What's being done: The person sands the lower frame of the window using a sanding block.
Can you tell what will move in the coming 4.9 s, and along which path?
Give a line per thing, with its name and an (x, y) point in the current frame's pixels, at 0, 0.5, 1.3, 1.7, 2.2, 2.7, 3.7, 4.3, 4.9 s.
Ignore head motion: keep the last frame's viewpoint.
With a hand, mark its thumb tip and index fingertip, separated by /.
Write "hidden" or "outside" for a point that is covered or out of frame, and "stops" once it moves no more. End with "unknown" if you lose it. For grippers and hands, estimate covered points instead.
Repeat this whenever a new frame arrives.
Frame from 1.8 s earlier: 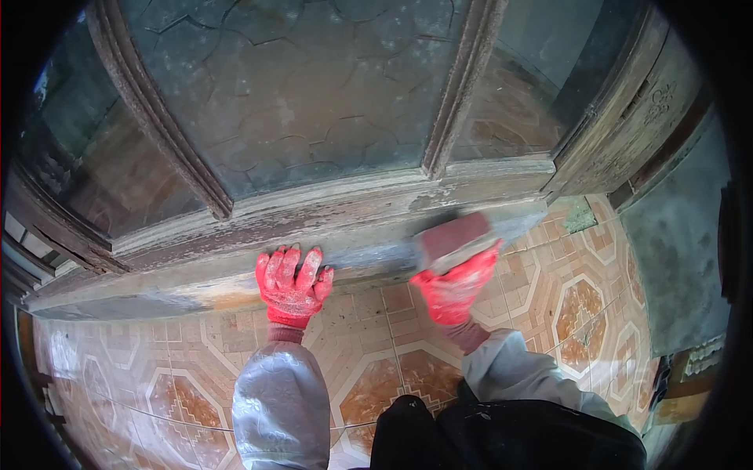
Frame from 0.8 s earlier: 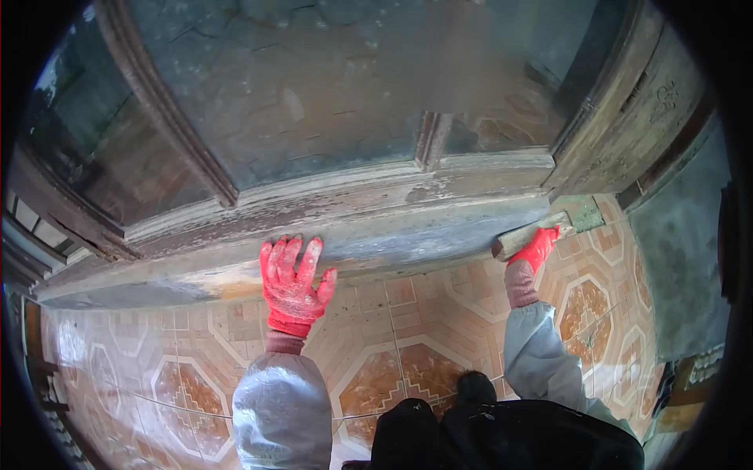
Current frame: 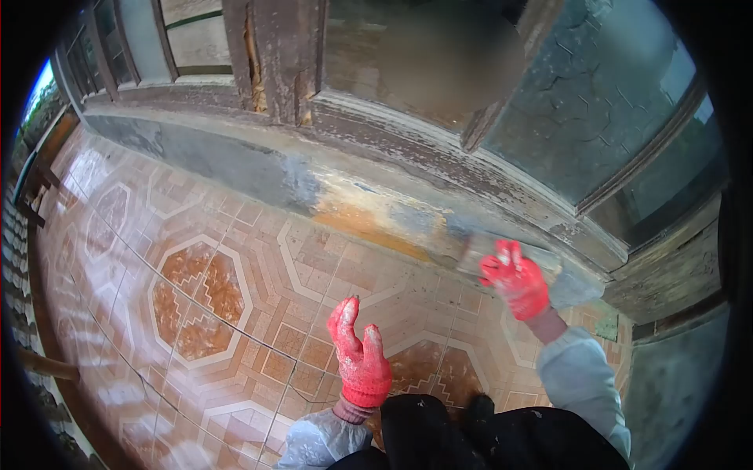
wooden sanding block: (512, 261) (358, 201) (354, 199) (464, 249) (315, 192) (433, 249) (321, 183) hidden hidden
left hand: (365, 331)/(353, 303) (375, 346)/(355, 320) (369, 348)/(354, 323) (358, 348)/(345, 324) (337, 350)/(318, 328) (337, 354)/(327, 329) (341, 348)/(336, 324) (353, 349)/(349, 325) (375, 353)/(373, 328)
right hand: (513, 255)/(507, 258) (353, 206)/(326, 192) (341, 221)/(307, 195) (449, 256)/(422, 243) (317, 211)/(288, 200) (418, 252)/(389, 250) (310, 184)/(278, 182) unknown

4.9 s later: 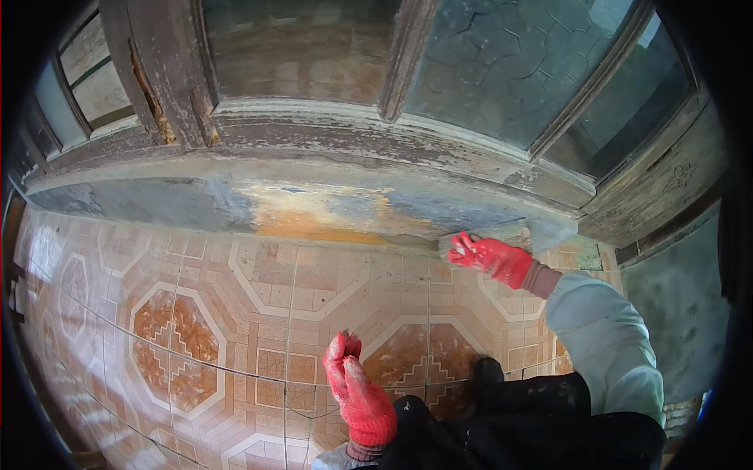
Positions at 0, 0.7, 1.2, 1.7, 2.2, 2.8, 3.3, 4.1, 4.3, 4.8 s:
wooden sanding block: hidden (525, 245) (403, 223) (483, 231) (576, 239) (539, 237) (482, 210) (419, 201) (391, 208) (320, 212)
left hand: (350, 362)/(341, 336) (364, 357)/(358, 333) (369, 360)/(357, 338) (394, 358)/(387, 336) (325, 426)/(301, 399) (500, 357)/(475, 336) (454, 251)/(430, 230) (434, 181)/(366, 224) (393, 191)/(336, 229) (325, 199)/(290, 231)

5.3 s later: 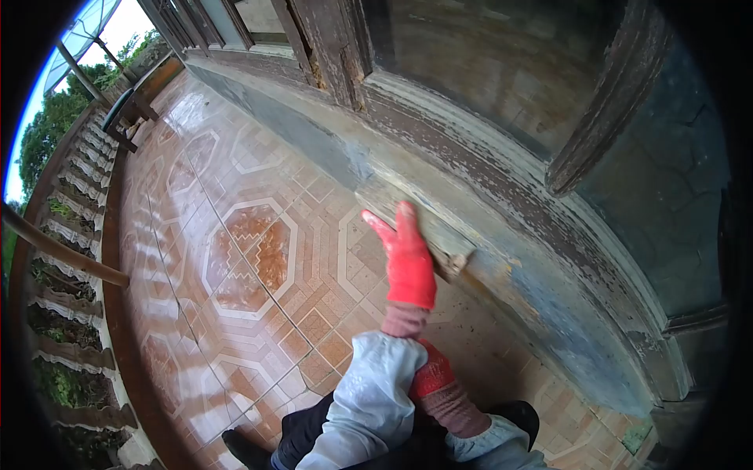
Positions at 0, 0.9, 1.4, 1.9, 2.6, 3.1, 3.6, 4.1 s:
wooden sanding block: (415, 226) (464, 251) (427, 220) (396, 219) (382, 183) (381, 187) (477, 242) (475, 249)
left hand: (417, 212)/(376, 217) (462, 240)/(395, 233) (438, 218)/(381, 211) (400, 199)/(362, 204) (372, 159)/(327, 167) (371, 160)/(355, 165) (478, 224)/(403, 214) (476, 231)/(397, 219)
right hand: (393, 372)/(395, 357) (410, 398)/(412, 379) (400, 382)/(400, 363) (390, 375)/(392, 345) (375, 367)/(374, 345) (388, 370)/(382, 352) (424, 402)/(419, 382) (401, 396)/(399, 373)

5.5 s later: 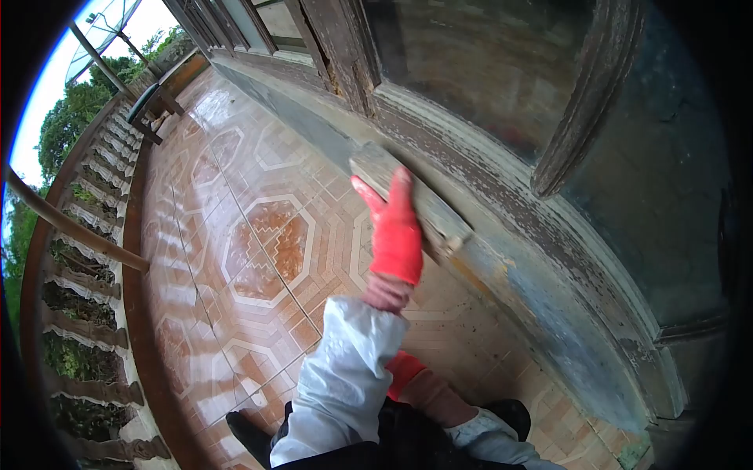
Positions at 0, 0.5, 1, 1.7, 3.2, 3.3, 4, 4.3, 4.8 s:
wooden sanding block: (411, 199) (470, 265) (471, 272) (424, 246) (424, 241) (451, 251) (424, 221) (415, 202) (398, 212)
left hand: (407, 175)/(367, 181) (460, 250)/(406, 240) (485, 281)/(474, 256) (411, 222)/(385, 229) (412, 213)/(384, 219) (446, 236)/(406, 231) (414, 205)/(371, 200) (420, 192)/(360, 176) (382, 184)/(358, 188)
right hand: (371, 374)/(366, 369) (519, 301)/(519, 297) (488, 322)/(495, 308) (495, 390)/(487, 382) (508, 335)/(492, 334) (502, 332)/(493, 327) (508, 331)/(482, 333) (492, 327)/(468, 333) (496, 331)/(477, 326)

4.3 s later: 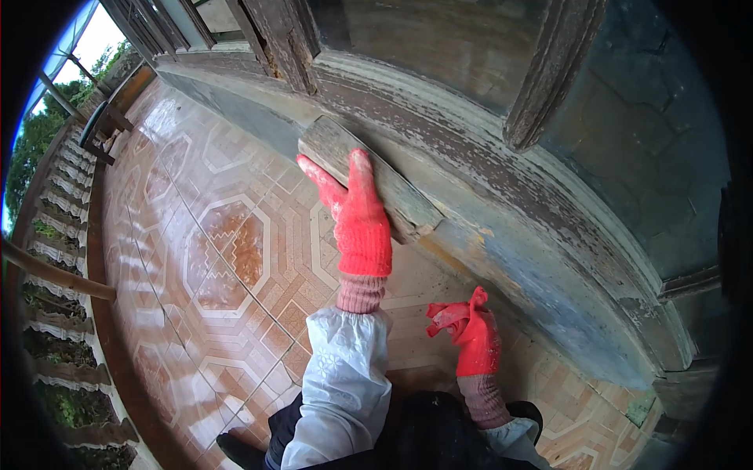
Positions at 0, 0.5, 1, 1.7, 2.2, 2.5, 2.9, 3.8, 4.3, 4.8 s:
wooden sanding block: (369, 177) (353, 194) (395, 220) (483, 262) (440, 250) (477, 266) (476, 265) (382, 207) (386, 195) (349, 174)
left hand: (374, 165)/(306, 157) (332, 165)/(309, 175) (376, 198)/(345, 206) (495, 255)/(410, 237) (432, 225)/(396, 234) (478, 254)/(408, 246) (474, 253)/(402, 246) (373, 187)/(335, 194) (368, 168)/(319, 180) (336, 151)/(293, 157)
right hand: (475, 306)/(450, 316) (480, 309)/(458, 306) (484, 309)/(462, 310) (470, 319)/(460, 317) (467, 323)/(462, 325) (474, 321)/(466, 317) (437, 318)/(429, 323) (441, 317)/(429, 321) (456, 305)/(425, 337) (452, 305)/(421, 334)

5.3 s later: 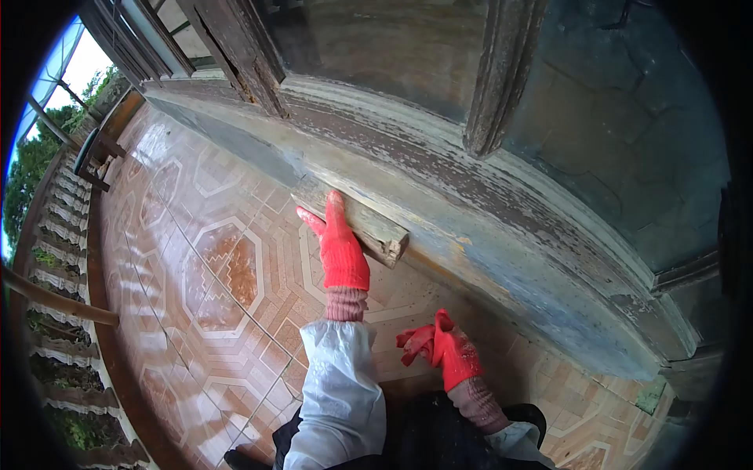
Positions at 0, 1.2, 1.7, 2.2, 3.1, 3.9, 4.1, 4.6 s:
wooden sanding block: (352, 220) (417, 242) (434, 257) (479, 282) (556, 341) (470, 269) (495, 287) (518, 324)
left hand: (330, 198)/(305, 206) (408, 234)/(349, 227) (432, 246)/(372, 237) (482, 293)/(457, 267) (441, 368)/(463, 350) (391, 352)/(415, 336) (377, 348)/(399, 329) (386, 351)/(412, 334)
right hand: (448, 314)/(419, 342) (454, 314)/(427, 342) (448, 315)/(458, 299) (485, 314)/(489, 304) (588, 336)/(595, 330) (449, 244)/(407, 217) (462, 252)/(403, 227) (510, 288)/(484, 266)

